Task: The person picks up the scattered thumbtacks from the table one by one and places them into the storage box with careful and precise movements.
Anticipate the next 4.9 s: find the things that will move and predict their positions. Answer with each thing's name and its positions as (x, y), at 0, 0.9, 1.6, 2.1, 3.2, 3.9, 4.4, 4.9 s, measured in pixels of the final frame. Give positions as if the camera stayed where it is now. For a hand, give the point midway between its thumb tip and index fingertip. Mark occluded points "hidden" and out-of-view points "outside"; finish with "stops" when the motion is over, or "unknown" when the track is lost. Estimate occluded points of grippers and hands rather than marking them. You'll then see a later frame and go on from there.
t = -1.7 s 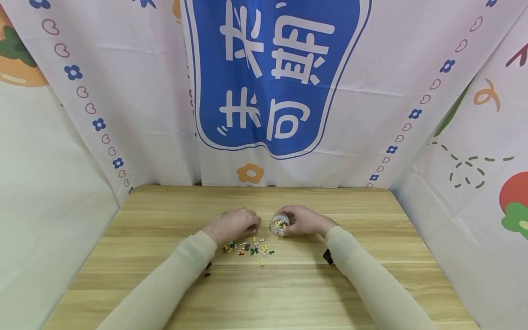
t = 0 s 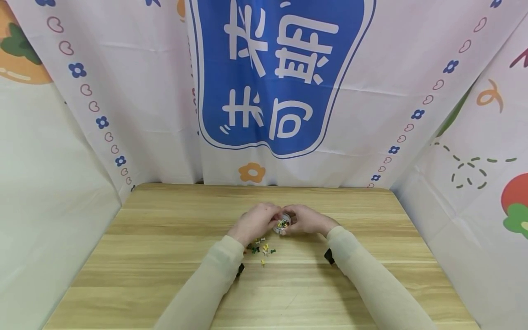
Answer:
left hand: (273, 221) (264, 231) (259, 237) (261, 235) (266, 223) (272, 219) (264, 221) (257, 227)

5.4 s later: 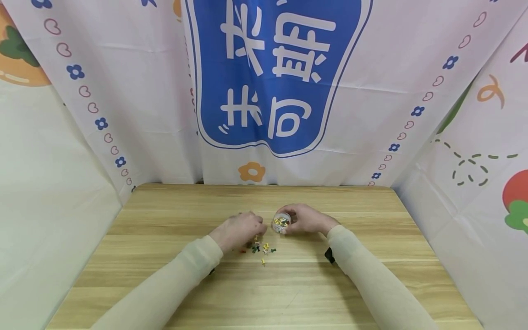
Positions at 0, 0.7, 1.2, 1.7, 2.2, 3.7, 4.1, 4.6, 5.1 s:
left hand: (248, 236) (249, 239) (252, 233) (256, 224) (260, 220) unknown

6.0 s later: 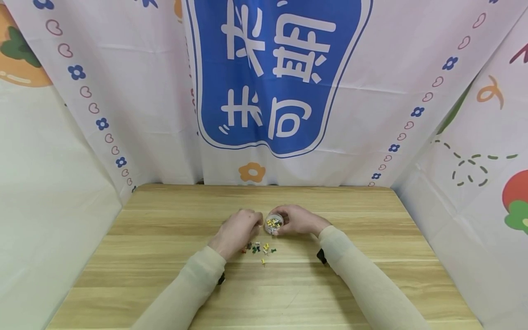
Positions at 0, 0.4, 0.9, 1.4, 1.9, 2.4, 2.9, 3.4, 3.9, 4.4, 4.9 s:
left hand: (253, 227) (260, 223) (265, 222) (265, 222) (257, 228) (254, 238) (253, 242) (253, 241) (259, 234) (261, 224) (265, 222)

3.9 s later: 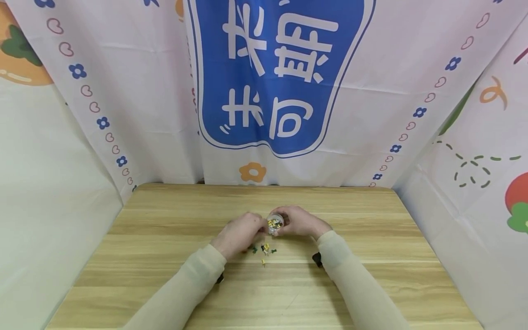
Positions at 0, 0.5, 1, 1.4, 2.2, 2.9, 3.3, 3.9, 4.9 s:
left hand: (259, 234) (261, 225) (266, 222) (265, 223) (264, 228) (256, 245) (256, 249) (257, 250) (259, 232)

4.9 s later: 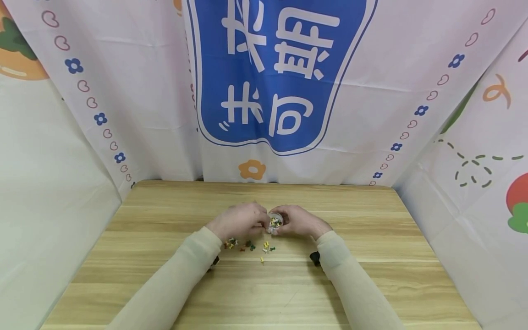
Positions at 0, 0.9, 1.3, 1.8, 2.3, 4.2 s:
yellow thumbtack: (266, 246) (266, 246) (266, 246) (266, 246) hidden (270, 221)
left hand: (258, 230) (264, 224) (262, 226) (259, 236) (259, 246) (262, 222)

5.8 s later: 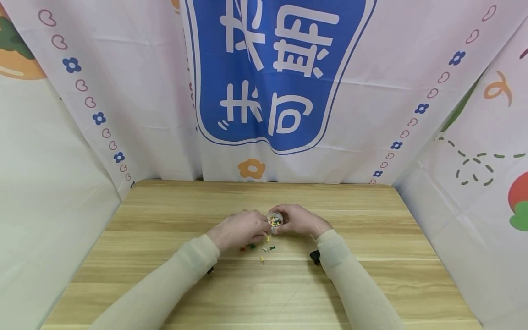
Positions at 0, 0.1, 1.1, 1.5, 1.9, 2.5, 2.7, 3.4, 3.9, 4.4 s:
left hand: (259, 238) (259, 239) (257, 243) (256, 244) (255, 242) (256, 238) (257, 233) (265, 223) (263, 233) (260, 248)

